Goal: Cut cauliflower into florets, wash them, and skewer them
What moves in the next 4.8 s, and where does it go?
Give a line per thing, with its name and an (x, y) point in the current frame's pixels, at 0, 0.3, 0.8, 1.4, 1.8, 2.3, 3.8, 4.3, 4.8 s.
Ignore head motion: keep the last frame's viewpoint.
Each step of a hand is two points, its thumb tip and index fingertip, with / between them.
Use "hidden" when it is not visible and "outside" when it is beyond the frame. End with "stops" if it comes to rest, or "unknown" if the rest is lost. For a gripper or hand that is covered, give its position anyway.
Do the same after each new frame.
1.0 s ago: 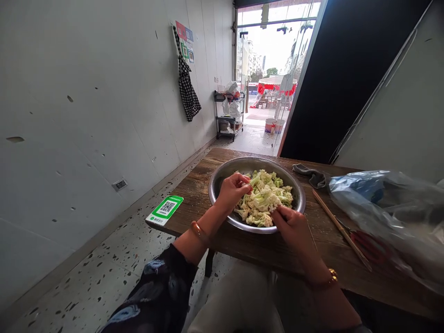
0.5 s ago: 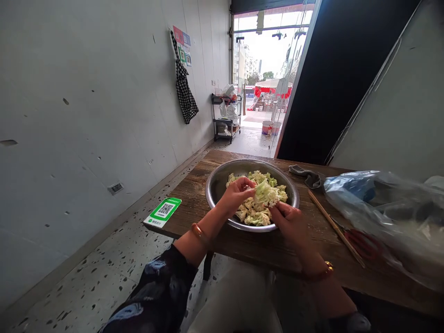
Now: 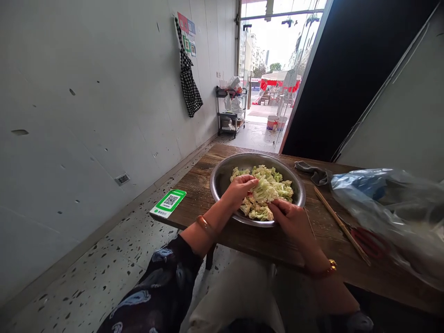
bamboo skewer with cauliflower florets: (265, 191) (267, 190) (273, 182) (276, 183) (278, 182) (268, 186) (262, 189) stops
left hand: (263, 180)/(257, 186) (264, 181)/(260, 186) (254, 173)/(254, 174) (253, 195)/(256, 195) (257, 177)/(250, 178) (249, 171)/(248, 174) (252, 174)/(247, 174) (252, 176)/(247, 175) (252, 177)/(250, 176)
right hand: (269, 204)/(273, 216) (273, 204)/(275, 215) (280, 197)/(280, 208) (281, 199)/(279, 209) (285, 197)/(283, 210) (274, 202)/(275, 214) (272, 203)/(272, 213) stops

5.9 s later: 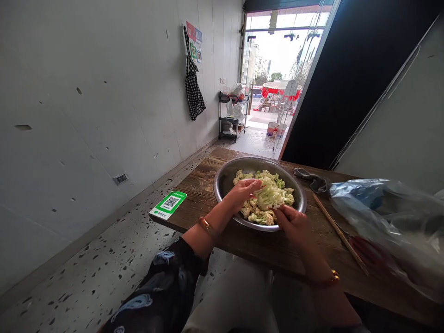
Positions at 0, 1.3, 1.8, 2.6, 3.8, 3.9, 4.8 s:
bamboo skewer with cauliflower florets: (268, 194) (271, 186) (263, 180) (266, 185) (273, 184) stops
left hand: (262, 181)/(264, 187) (265, 178)/(264, 176) (265, 178)/(257, 172) (262, 173)/(253, 168) (256, 176)/(252, 176) (253, 184)/(251, 182) (242, 192)/(248, 195)
right hand: (274, 209)/(278, 223) (276, 203)/(270, 201) (266, 198)/(259, 196) (269, 201)/(263, 208) (278, 200)/(277, 212) (278, 201)/(277, 213) (280, 202)/(280, 216)

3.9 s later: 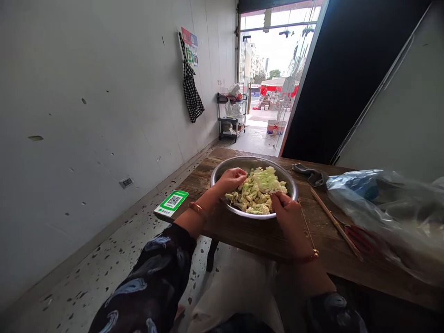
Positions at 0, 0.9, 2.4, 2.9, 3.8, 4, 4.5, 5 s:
bamboo skewer with cauliflower florets: (267, 180) (269, 181) (256, 189) (253, 190) (254, 189) (253, 190) (253, 191) (252, 194)
left hand: (249, 180)/(247, 178) (240, 189)/(246, 191) (245, 174)/(241, 174) (243, 178)/(241, 174) (245, 180)/(242, 177) (245, 179)/(242, 177) (234, 168)/(234, 169) (243, 175)/(238, 176)
right hand: (272, 194)/(272, 206) (273, 195)/(274, 208) (265, 203)/(271, 218) (262, 203)/(263, 213) (263, 203)/(266, 215) (262, 203)/(266, 215) (263, 203)/(267, 215) (263, 206)/(269, 218)

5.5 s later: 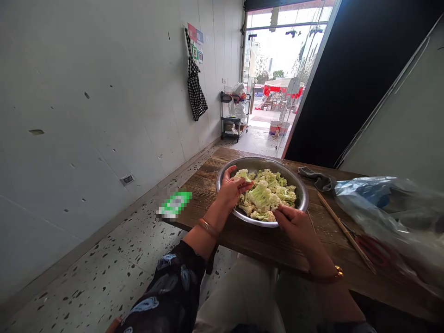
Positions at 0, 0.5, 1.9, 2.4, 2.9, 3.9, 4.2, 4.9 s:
left hand: (247, 178)/(238, 169) (256, 182)/(250, 176) (252, 179)/(245, 174) (254, 178)/(246, 173) (252, 179)/(245, 176) (254, 178)/(250, 180) (257, 180)/(252, 182) (265, 185)/(260, 188)
right hand: (274, 211)/(281, 225) (274, 209)/(277, 221) (272, 210)/(272, 217) (273, 209)/(273, 218) (273, 210)/(270, 214) (274, 210)/(273, 218) (276, 211)/(276, 220) (278, 211)/(282, 224)

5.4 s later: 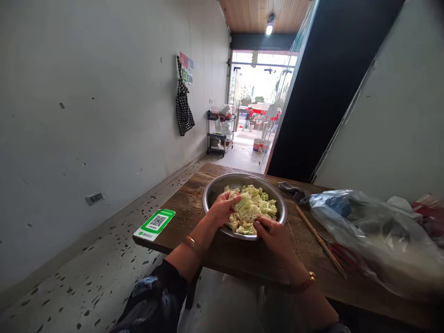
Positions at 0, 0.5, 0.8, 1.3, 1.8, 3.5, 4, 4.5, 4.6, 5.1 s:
bamboo skewer with cauliflower florets: (246, 207) (251, 192) (244, 195) (244, 194) (242, 197) (245, 202) (246, 205) (249, 200) (254, 194) (273, 185)
left hand: (244, 196)/(240, 197) (243, 184)/(247, 187) (247, 194)/(242, 191) (252, 198)/(247, 193) (247, 194)/(238, 186) (241, 188)/(237, 188) (244, 191)/(239, 191) (241, 185)/(240, 188) (240, 185)/(239, 188) (277, 224)/(275, 229)
right hand: (255, 222)/(255, 230) (255, 207)/(250, 211) (252, 212)/(247, 213) (253, 214)/(250, 222) (252, 215)/(247, 220) (252, 217)/(248, 222) (253, 217)/(250, 226) (254, 215)/(255, 228) (260, 209)/(258, 221) (272, 202)/(267, 203)

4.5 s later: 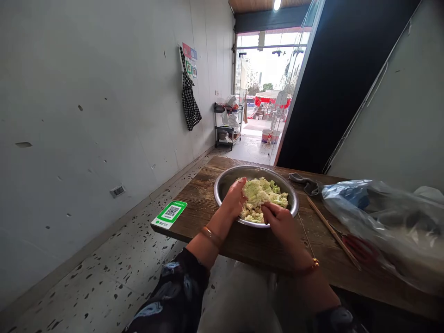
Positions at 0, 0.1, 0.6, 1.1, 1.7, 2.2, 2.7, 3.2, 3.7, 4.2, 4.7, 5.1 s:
bamboo skewer with cauliflower florets: (256, 192) (260, 187) (280, 178) (263, 167) (243, 181) stops
small cauliflower floret: hidden hidden hidden hidden hidden hidden hidden hidden hidden (270, 189) (270, 194) (274, 200)
bare bamboo skewer: hidden hidden hidden hidden (324, 226) (324, 226) (324, 226) (324, 226) (324, 226) (324, 226) (324, 226) (310, 224)
left hand: (247, 178)/(247, 181) (247, 178)/(246, 181) (285, 216)/(282, 221) (255, 186)/(251, 192) (236, 195)/(235, 197) (239, 211)/(235, 199) (231, 205)/(234, 193) (235, 208)/(243, 193) (238, 198)/(241, 200) (273, 191)/(272, 192) (269, 190)/(271, 191) (278, 196)/(277, 199)
right hand: (261, 207)/(262, 220) (267, 202)/(266, 213) (280, 195)/(274, 195) (308, 212)/(302, 208) (319, 235)/(311, 232) (318, 237)/(309, 234) (319, 238)/(309, 235) (318, 238)/(308, 235) (315, 238)/(306, 236) (314, 238)/(305, 235) (313, 236)/(304, 233) (314, 234)/(308, 230)

